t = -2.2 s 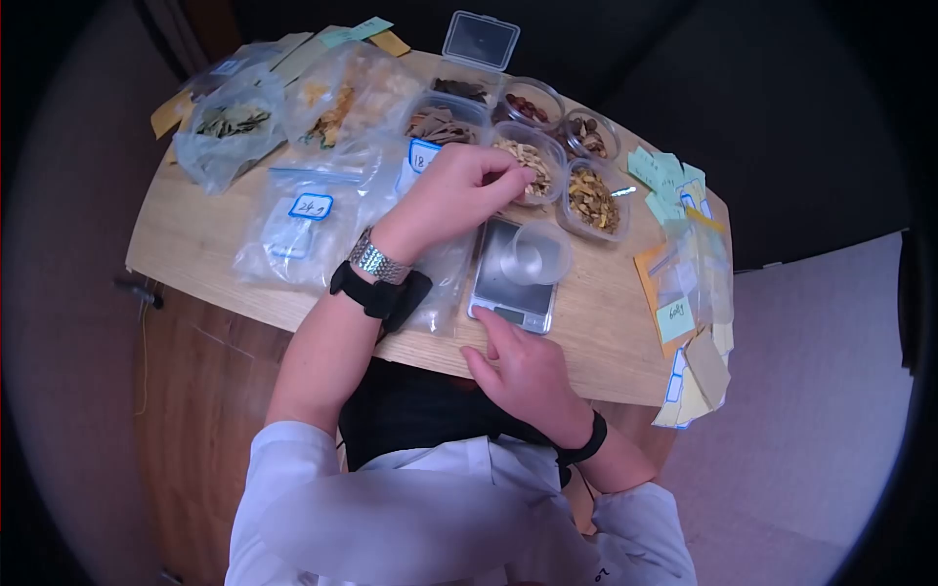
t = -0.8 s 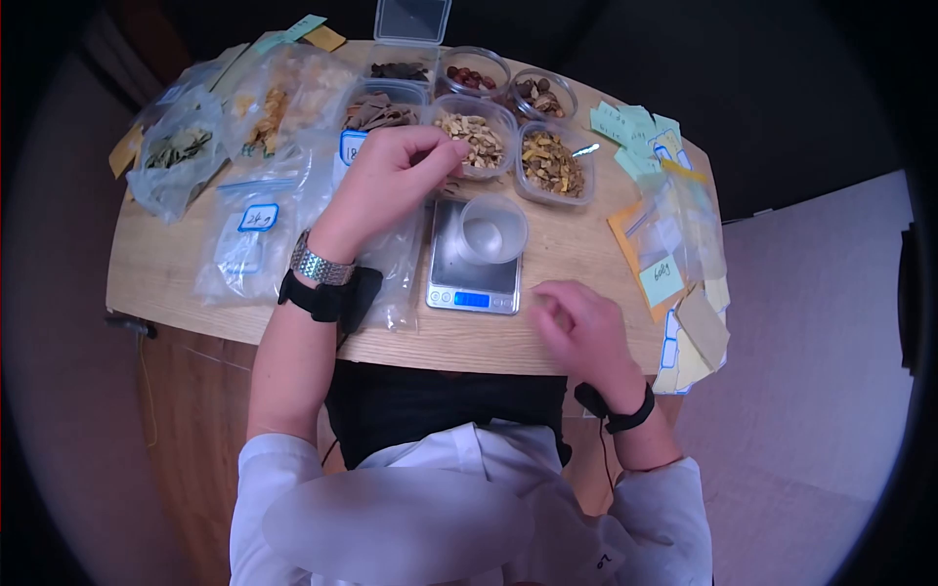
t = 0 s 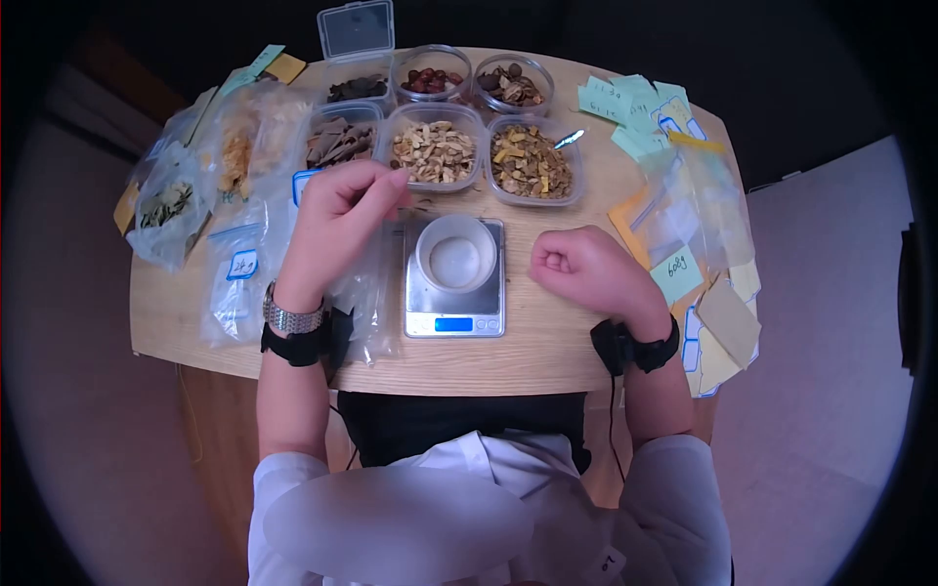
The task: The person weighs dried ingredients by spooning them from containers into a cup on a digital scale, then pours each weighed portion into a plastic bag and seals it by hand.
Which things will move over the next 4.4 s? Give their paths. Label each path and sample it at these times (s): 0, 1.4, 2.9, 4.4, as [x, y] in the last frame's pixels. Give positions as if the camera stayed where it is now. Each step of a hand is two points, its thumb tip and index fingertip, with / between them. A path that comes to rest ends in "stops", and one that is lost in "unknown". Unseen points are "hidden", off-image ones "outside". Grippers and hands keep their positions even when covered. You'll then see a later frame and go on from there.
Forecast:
left hand: [402, 181]/[405, 203] [379, 168]/[390, 194] [421, 345]/[404, 306] [421, 340]/[414, 300]
right hand: [540, 272]/[548, 270] [537, 278]/[555, 269] [493, 320]/[482, 218] [494, 292]/[487, 231]

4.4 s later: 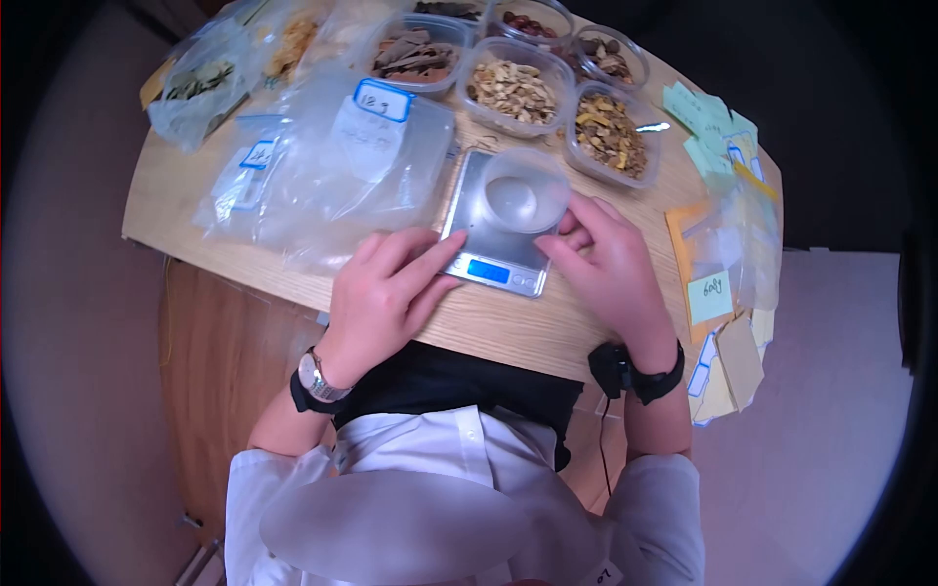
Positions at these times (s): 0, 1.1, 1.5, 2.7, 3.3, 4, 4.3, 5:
left hand: [452, 282]/[460, 234] [453, 283]/[456, 235] [457, 284]/[460, 241] [417, 304]/[415, 299] [421, 313]/[389, 331] [420, 305]/[392, 326] [418, 297]/[393, 322] [420, 306]/[395, 327]
right hand: [544, 252]/[554, 187] [561, 226]/[571, 192] [562, 225]/[571, 193] [590, 298]/[586, 289] [551, 309]/[548, 301] [634, 259]/[624, 242] [729, 143]/[709, 127] [690, 133]/[682, 123]

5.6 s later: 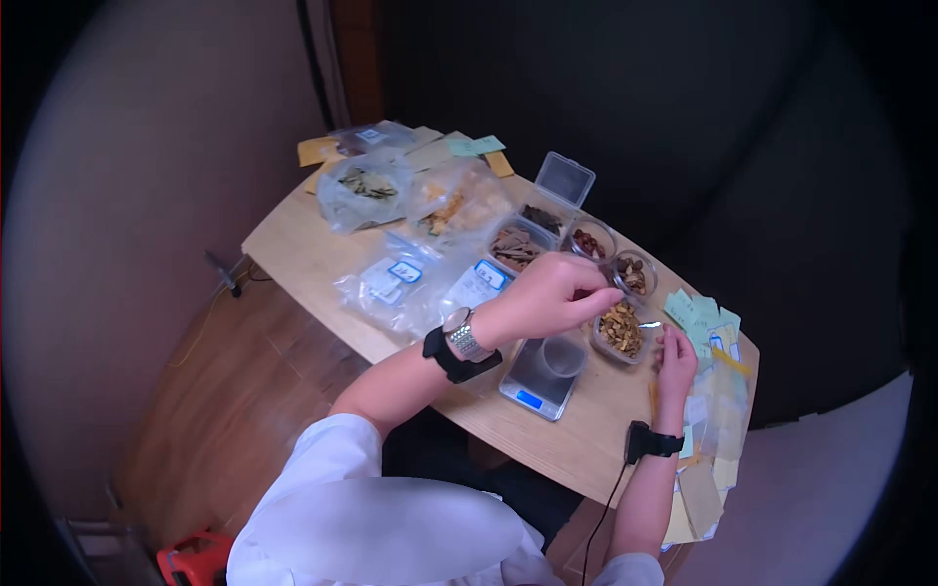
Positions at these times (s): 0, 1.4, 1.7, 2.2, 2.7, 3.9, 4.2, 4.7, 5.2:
left hand: [615, 298]/[595, 304] [567, 262]/[565, 286] stops
right hand: [668, 332]/[662, 327] [655, 311]/[655, 317] [665, 309]/[667, 313] [666, 310]/[659, 318] [673, 307]/[664, 317] [660, 314]/[659, 323] [658, 312]/[652, 323] [670, 310]/[661, 319] [668, 302]/[657, 313]

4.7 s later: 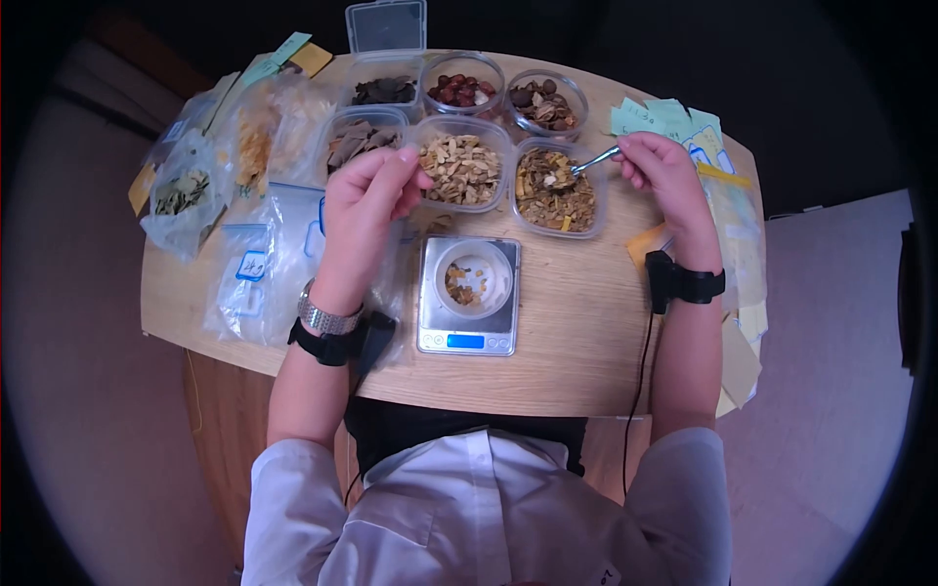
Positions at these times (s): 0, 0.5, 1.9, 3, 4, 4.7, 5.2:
small metal spoon: [588, 164] [569, 183] [581, 168] [594, 151] [585, 160] [521, 228] [578, 168]
right hand: [622, 141]/[612, 156] [612, 143]/[600, 163] [613, 142]/[607, 159] [628, 136]/[629, 138] [617, 138]/[609, 156] [571, 208]/[571, 202] [609, 148]/[605, 155]

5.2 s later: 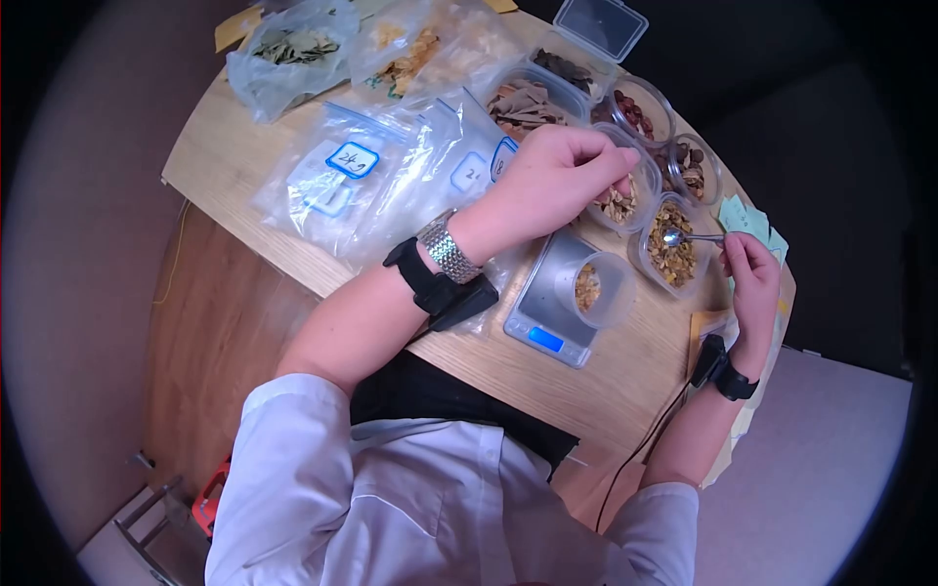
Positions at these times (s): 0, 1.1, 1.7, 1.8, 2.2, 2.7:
small metal spoon: [695, 237] [706, 261] [705, 245] [695, 242] [691, 246] [712, 236]
right hand: [728, 237]/[719, 239] [751, 246]/[737, 254] [740, 243]/[733, 249] [730, 236]/[721, 246] [722, 236]/[711, 246] [745, 233]/[731, 241]

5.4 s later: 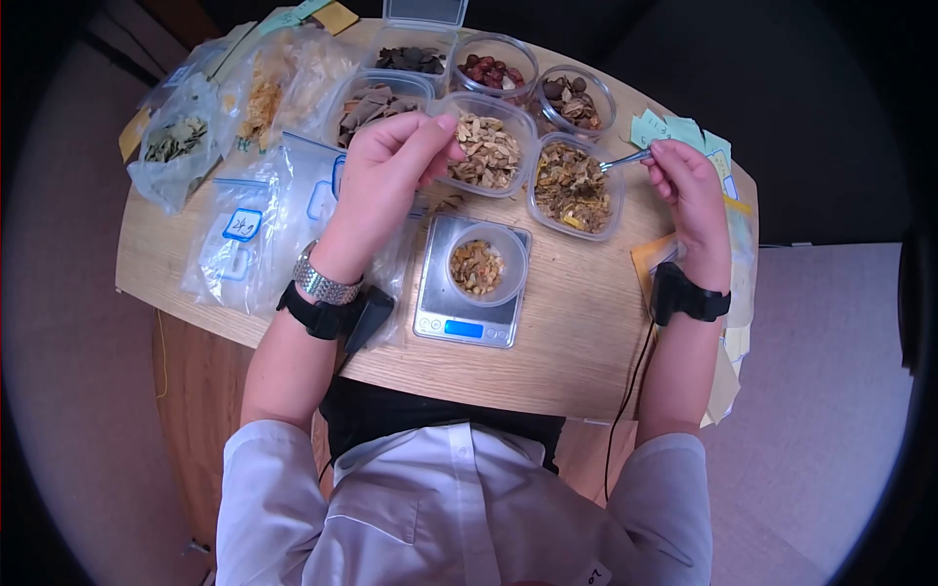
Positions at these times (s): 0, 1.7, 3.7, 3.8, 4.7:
right hand: [654, 144]/[640, 156] [635, 151]/[625, 164] [636, 148]/[624, 160] [643, 145]/[630, 159] [661, 152]/[656, 159]

